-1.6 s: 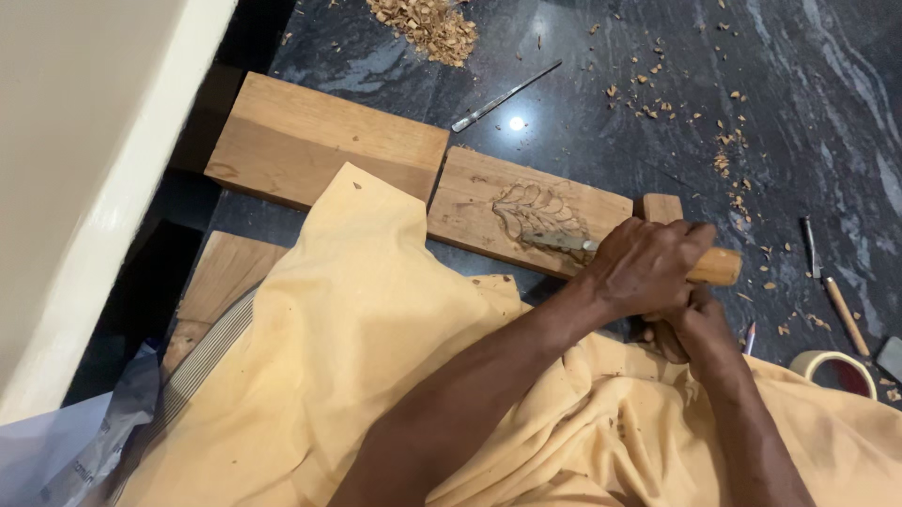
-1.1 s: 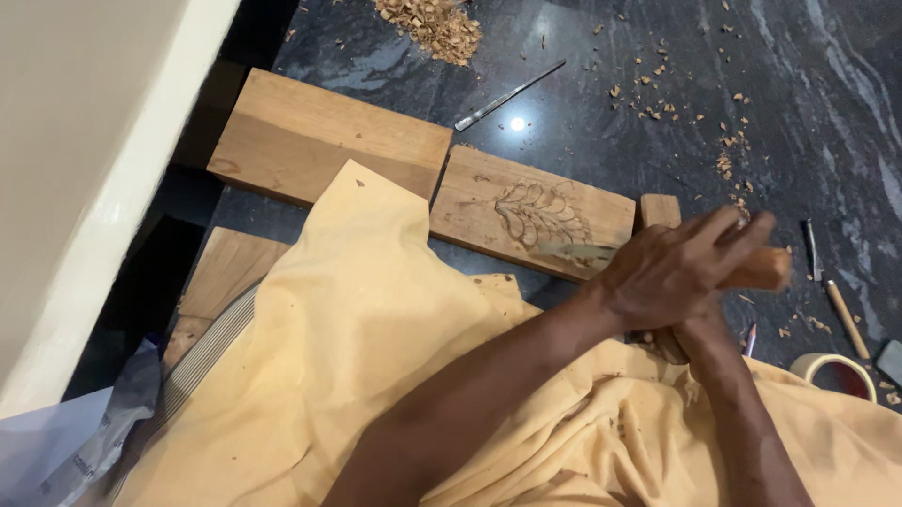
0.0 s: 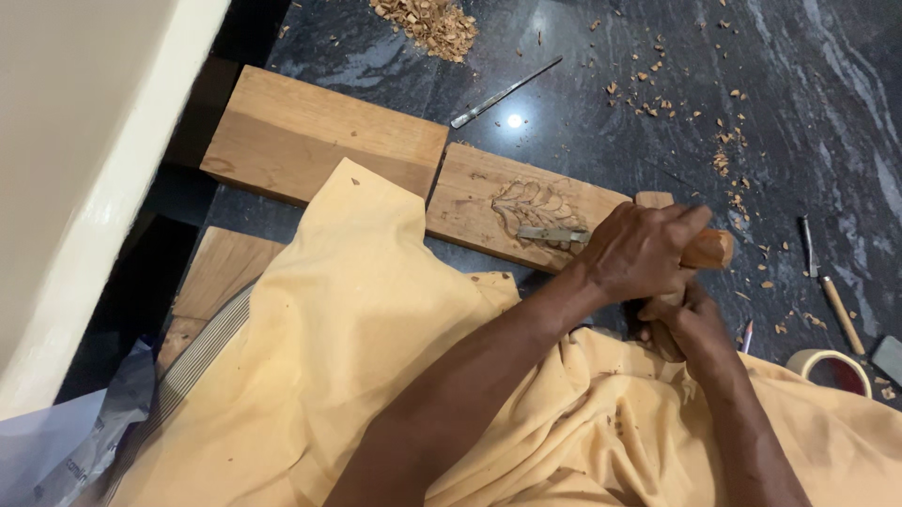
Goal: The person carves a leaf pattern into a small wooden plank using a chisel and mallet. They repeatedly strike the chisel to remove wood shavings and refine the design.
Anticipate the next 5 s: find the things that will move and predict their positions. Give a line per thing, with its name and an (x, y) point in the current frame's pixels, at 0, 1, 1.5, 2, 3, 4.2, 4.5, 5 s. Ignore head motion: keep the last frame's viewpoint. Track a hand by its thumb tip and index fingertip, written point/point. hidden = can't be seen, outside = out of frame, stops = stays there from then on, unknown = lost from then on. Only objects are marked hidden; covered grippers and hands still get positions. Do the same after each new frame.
wide chisel with thick wooden handle: (631, 242) (626, 215) (630, 231) (622, 230) (622, 223) (605, 202) (641, 238) (628, 226)
wooden block mallet: (662, 279) (720, 264) (799, 259) (793, 270) (804, 270) (827, 203) (815, 279) (802, 272)
left hand: (681, 269)/(691, 229) (696, 224)/(699, 187) (679, 242)/(694, 213) (669, 240)/(689, 215) (666, 230)/(680, 209) (660, 198)/(660, 158) (705, 236)/(726, 252) (680, 236)/(692, 214)
right hand: (648, 308)/(655, 287) (686, 298)/(695, 288) (715, 282)/(741, 284) (716, 300)/(729, 304) (721, 286)/(764, 278) (749, 250)/(780, 245) (742, 298)/(776, 292) (731, 291)/(758, 289)

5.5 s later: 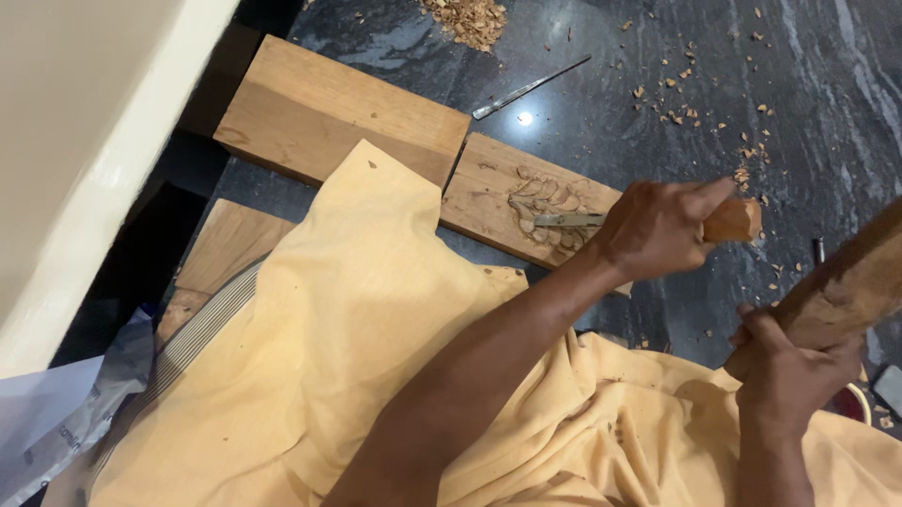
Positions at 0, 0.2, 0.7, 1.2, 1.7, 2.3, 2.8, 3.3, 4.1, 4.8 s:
wide chisel with thick wooden handle: (651, 220) (649, 219) (647, 225) (644, 224) (640, 222) (640, 218) (635, 214) (631, 209) (659, 219) (642, 232)
wooden block mallet: (832, 296) (819, 264) (822, 286) (812, 259) (774, 256) (804, 235) (792, 223) (840, 193) (820, 248) (783, 288)
left hand: (709, 228)/(716, 207) (703, 223)/(718, 199) (694, 230)/(715, 206) (695, 227)/(708, 209) (688, 231)/(709, 205) (691, 223)/(708, 196) (683, 217)/(698, 189) (682, 207)/(695, 177) (744, 230)/(721, 204) (700, 238)/(710, 211)
right hand: (749, 311)/(789, 308) (740, 301)/(797, 286) (749, 293)/(766, 297) (740, 288)/(744, 291) (716, 307)/(750, 284) (756, 267)/(760, 264) (734, 275)/(768, 251) (766, 258)/(785, 256) (738, 289)/(765, 274) (706, 326)/(728, 326)

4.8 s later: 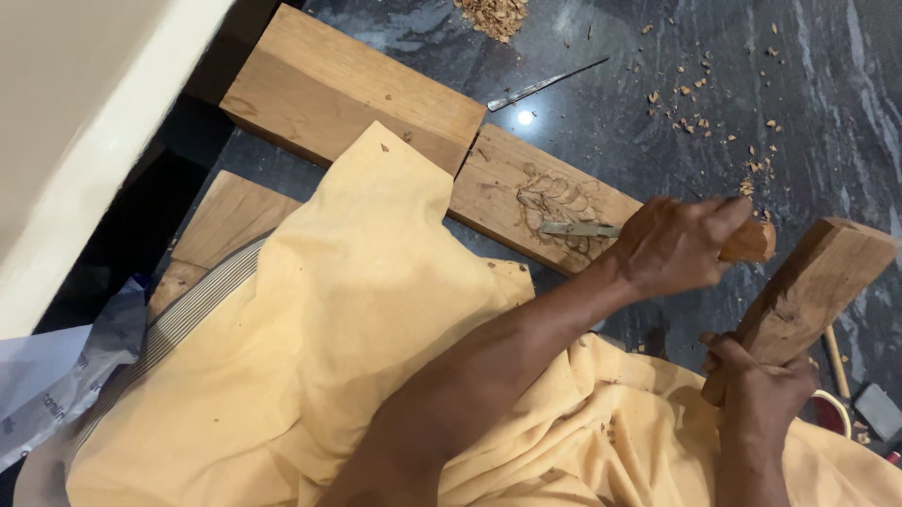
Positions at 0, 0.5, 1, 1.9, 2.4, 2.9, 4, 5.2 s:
wide chisel with thick wooden handle: (660, 235) (660, 231) (659, 231) (657, 229) (650, 227) (649, 209) (661, 229) (652, 217)
wooden block mallet: (796, 303) (829, 311) (832, 300) (791, 274) (813, 268) (822, 250) (753, 313) (814, 277)
left hand: (718, 246)/(732, 219) (716, 239)/(735, 208) (711, 236)/(730, 220) (712, 238)/(728, 214) (698, 230)/(720, 208) (703, 218)/(713, 184) (723, 249)/(731, 219) (704, 222)/(724, 198)
right hand: (714, 335)/(736, 336) (743, 333)/(783, 327) (746, 320)/(754, 324) (720, 319)/(739, 315) (736, 313)/(767, 293) (737, 297)/(769, 283) (699, 335)/(698, 336) (732, 296)/(763, 292)

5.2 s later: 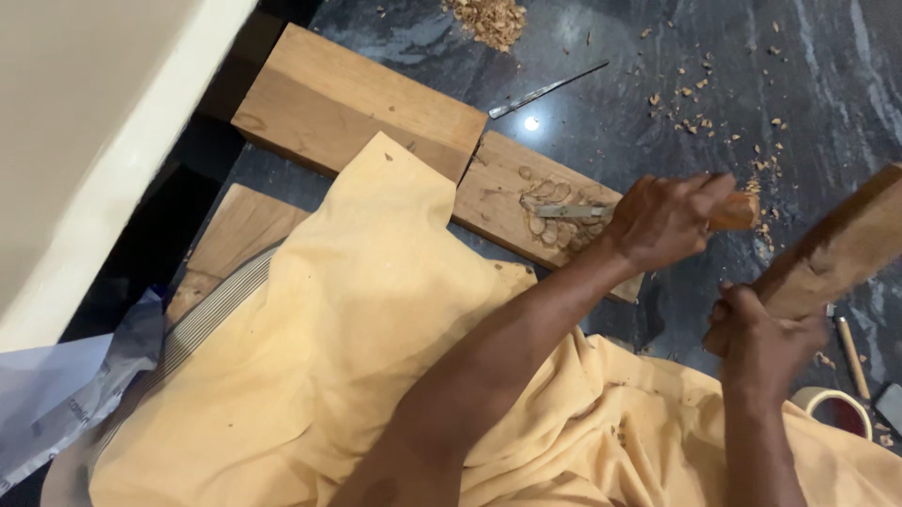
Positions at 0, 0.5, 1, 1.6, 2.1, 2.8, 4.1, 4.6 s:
wide chisel with thick wooden handle: (651, 211) (649, 207) (653, 208) (649, 182) (642, 173) (627, 162) (730, 160) (461, 119)
wooden block mallet: (813, 263) (785, 229) (799, 215) (837, 215) (813, 161) (769, 133) (714, 294) (713, 293)
left hand: (703, 214)/(721, 189) (700, 208)/(716, 181) (711, 201)/(723, 188) (706, 169)/(716, 142) (698, 159)/(706, 135) (676, 131)/(681, 111) (828, 156)/(815, 106) (510, 59)/(483, 58)
right hand: (733, 285)/(764, 280) (723, 278)/(750, 263) (726, 267)/(758, 255) (761, 256)/(778, 256) (753, 218)/(770, 212) (730, 199)/(764, 159) (682, 314)/(690, 323) (678, 312)/(752, 289)

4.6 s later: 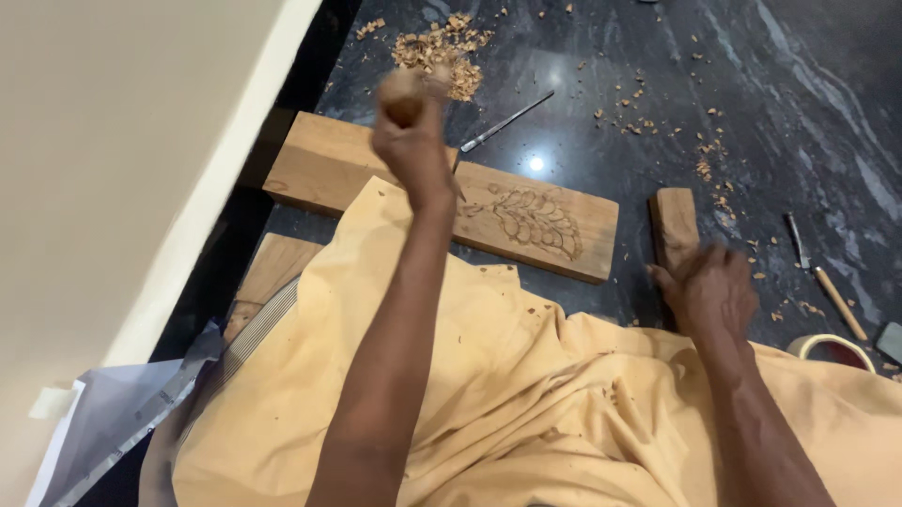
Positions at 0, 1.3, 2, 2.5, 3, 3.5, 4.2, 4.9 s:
wide chisel with thick wooden handle: (416, 130) (756, 269) (727, 271) (660, 265) (745, 268) (733, 257) (734, 258) (753, 253)
wooden block mallet: (679, 253) (695, 275) stops
wooden plank with carved leaf: (531, 221) (531, 221) (531, 221) (534, 232) (584, 225) (549, 193) (553, 205) (572, 152)
left hand: (442, 77)/(426, 81) (648, 385)/(662, 337) (593, 274)/(594, 221) (475, 271)/(508, 167) (537, 236)/(529, 189) (522, 196)/(507, 212) (523, 257)/(553, 148) (546, 211)/(577, 126)
right hand: (646, 272)/(707, 241) (726, 276)/(722, 287) (694, 283)/(692, 294) (613, 294)/(646, 299) (682, 272)/(705, 290) (690, 260)/(705, 283) (706, 258)/(694, 277) (727, 253)/(704, 275)

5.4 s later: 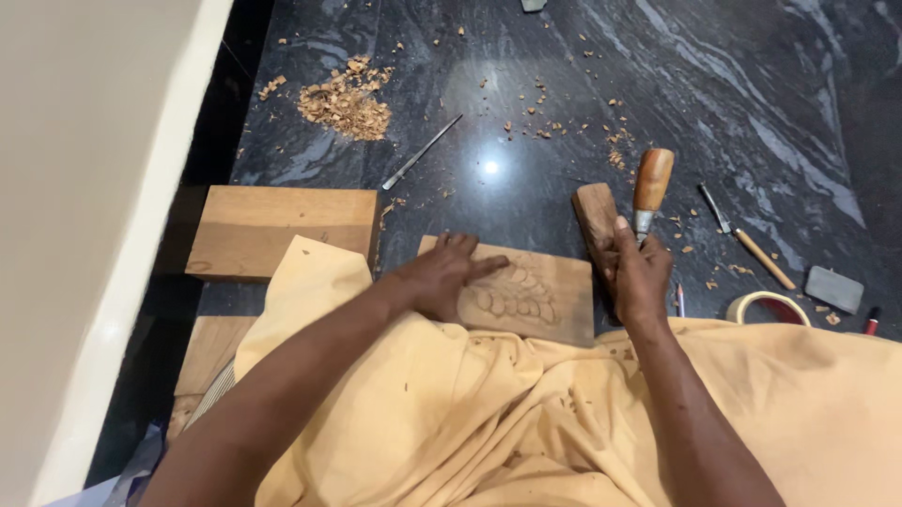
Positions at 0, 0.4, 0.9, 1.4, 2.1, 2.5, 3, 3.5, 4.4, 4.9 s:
wide chisel with thick wooden handle: (644, 217) (648, 219) (621, 224) (578, 241) (574, 238) (576, 239) (580, 238) (520, 240) (585, 172) (618, 228)
wooden block mallet: (602, 242) (602, 242) (602, 242) (602, 242) (602, 242) (602, 242) (602, 242) (602, 242) (621, 246) (814, 283)
wooden plank with carved leaf: (505, 290) (458, 165) (462, 245) stops
left hand: (466, 337)/(506, 258) (447, 216)/(445, 145) (434, 306)/(457, 220) (436, 291)/(446, 230) (519, 348)/(540, 313) (462, 309)/(450, 209) (446, 307)/(447, 213) (535, 212)/(516, 186) (635, 168)/(618, 126) (676, 222)/(669, 201)
right hand: (623, 222)/(615, 241) (627, 225)/(621, 240) (591, 243)/(598, 252) (551, 275)/(576, 272) (549, 275)/(574, 272) (551, 276)/(575, 272) (552, 277)/(575, 268) (541, 266)/(544, 267) (625, 281)/(632, 270) (793, 264)/(782, 282)

